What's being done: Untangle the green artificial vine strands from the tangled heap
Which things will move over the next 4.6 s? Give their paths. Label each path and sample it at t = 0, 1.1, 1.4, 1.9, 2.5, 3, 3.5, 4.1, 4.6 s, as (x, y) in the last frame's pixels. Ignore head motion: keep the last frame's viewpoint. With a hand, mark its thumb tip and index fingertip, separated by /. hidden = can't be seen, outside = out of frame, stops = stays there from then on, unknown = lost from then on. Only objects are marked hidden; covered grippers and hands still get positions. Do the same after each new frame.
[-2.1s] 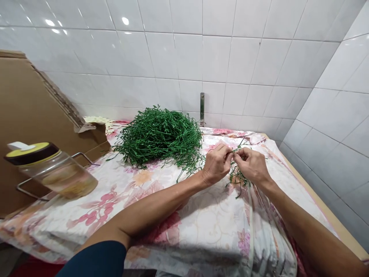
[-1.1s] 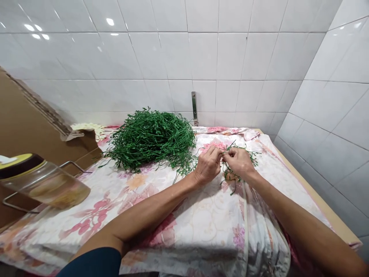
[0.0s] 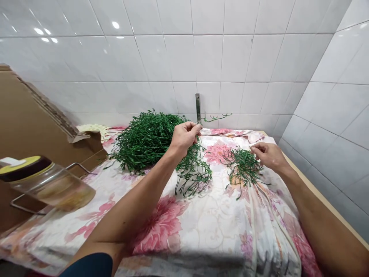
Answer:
small bunch of green vine strands: (194, 165) (217, 162) (218, 165) (221, 164) (220, 164) (218, 163) (219, 163) (221, 162) (218, 153)
single green vine strand: hidden (221, 184) (221, 184) (221, 184) (221, 184) (221, 190) (238, 159) (243, 148) hidden
left hand: (204, 126)/(201, 132) (216, 153)/(214, 154) (223, 164)/(217, 158) (220, 156)/(214, 155) (218, 156)/(215, 156) (217, 154)/(213, 156) (219, 155)/(216, 156) (222, 152)/(216, 152) (223, 152)/(216, 152)
right hand: (253, 149)/(251, 152) (258, 155)/(256, 157) (258, 156)/(256, 158) (257, 157)/(254, 158) (258, 149)/(254, 150) (227, 193)/(228, 193) (242, 161)/(246, 165) (245, 148)/(245, 150) (227, 153)/(228, 154)

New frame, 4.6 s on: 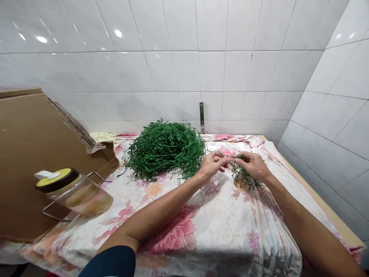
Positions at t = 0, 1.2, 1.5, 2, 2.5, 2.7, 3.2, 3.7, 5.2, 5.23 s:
small bunch of green vine strands: (225, 160) (208, 175) (208, 178) (207, 176) (216, 170) (217, 169) (218, 171) (217, 170) (217, 173) (217, 173)
left hand: (230, 159)/(223, 159) (231, 162)/(228, 165) (230, 167)/(230, 168) (232, 156)/(227, 158) (230, 158)/(228, 160) (232, 156)/(229, 159) (234, 160)/(230, 160) (232, 157)/(229, 157) (232, 162)/(231, 158) (233, 162)/(231, 158)
right hand: (234, 160)/(234, 161) (238, 163)/(237, 162) (237, 164)/(237, 162) (240, 164)/(239, 164) (231, 169)/(230, 166) (234, 165)/(233, 165) (236, 165)/(235, 166) (233, 167)/(232, 168) (235, 164)/(232, 163) (235, 164)/(232, 163)

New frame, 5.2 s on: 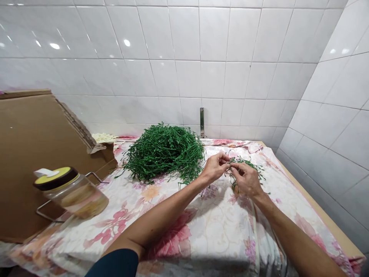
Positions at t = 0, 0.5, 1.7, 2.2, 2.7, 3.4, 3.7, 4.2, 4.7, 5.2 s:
small bunch of green vine strands: (214, 177) (215, 177) (214, 178) (213, 179) (213, 181) (212, 182) (210, 182) (212, 183) (221, 171) (222, 172)
left hand: (230, 165)/(229, 162) (230, 165)/(229, 162) (234, 168)/(232, 163) (234, 167)/(232, 163) (231, 169)/(231, 164) (231, 168)/(225, 170) (230, 169)/(225, 174) (230, 167)/(227, 172) stops
right hand: (233, 168)/(229, 167) (233, 168)/(232, 168) (233, 171)/(231, 171) (234, 172)/(234, 173) (230, 172)/(233, 174) (231, 171)/(232, 172) (231, 170)/(233, 172) (231, 169)/(232, 172) (229, 171)/(233, 175) (230, 171)/(232, 175)

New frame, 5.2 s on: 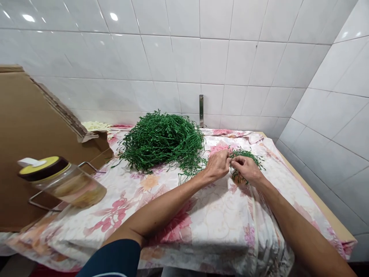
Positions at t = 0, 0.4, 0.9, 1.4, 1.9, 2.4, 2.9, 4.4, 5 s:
small bunch of green vine strands: (222, 163) (221, 156) (205, 171) (211, 174) (212, 174) (205, 174) (207, 176) (209, 178) (210, 178)
left hand: (229, 159)/(229, 161) (224, 155)/(224, 157) (228, 148)/(221, 154) (234, 153)/(228, 159) (235, 153)/(229, 159) (228, 149)/(222, 155) (232, 150)/(228, 157) (236, 156)/(229, 160) (237, 155)/(228, 160)
right hand: (230, 162)/(232, 166) (232, 164)/(232, 166) (249, 155)/(247, 157) (232, 158)/(232, 159) (233, 157)/(233, 160) (239, 157)/(238, 160) (252, 151)/(254, 153) (236, 157)/(234, 157) (235, 158)/(233, 157)

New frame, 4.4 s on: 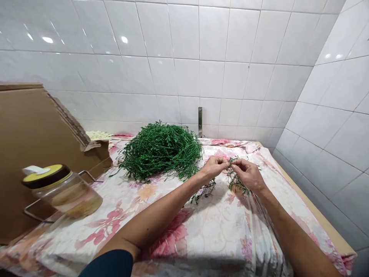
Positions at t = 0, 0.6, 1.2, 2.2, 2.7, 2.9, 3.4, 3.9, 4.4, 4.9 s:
small bunch of green vine strands: (206, 186) (207, 186) (206, 187) (206, 188) (217, 176) (206, 187) (206, 185) (208, 187) stops
right hand: (232, 166)/(231, 166) (232, 166)/(230, 166) (230, 168)/(232, 172) (232, 169)/(233, 171) (239, 170)/(239, 172) (244, 161)/(245, 164) (245, 163)/(245, 165) (231, 167)/(231, 165) (230, 166)/(228, 168) (231, 166)/(231, 168)

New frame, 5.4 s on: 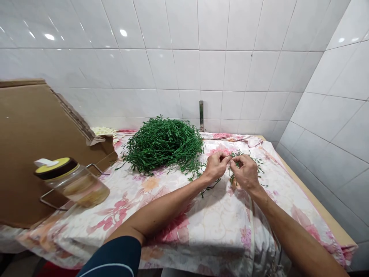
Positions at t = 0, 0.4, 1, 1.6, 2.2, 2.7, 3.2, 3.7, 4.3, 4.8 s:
left hand: (230, 158)/(228, 161) (227, 161)/(228, 163) (228, 156)/(225, 160) (234, 159)/(229, 162) (233, 158)/(228, 163) (235, 158)/(228, 164) (234, 163)/(230, 167) (236, 161)/(230, 166) (235, 158)/(226, 165) (237, 161)/(230, 166)
right hand: (232, 161)/(232, 163) (231, 162)/(231, 165) (245, 157)/(244, 157) (233, 159)/(231, 157) (233, 160)/(232, 158) (233, 161)/(231, 160) stops

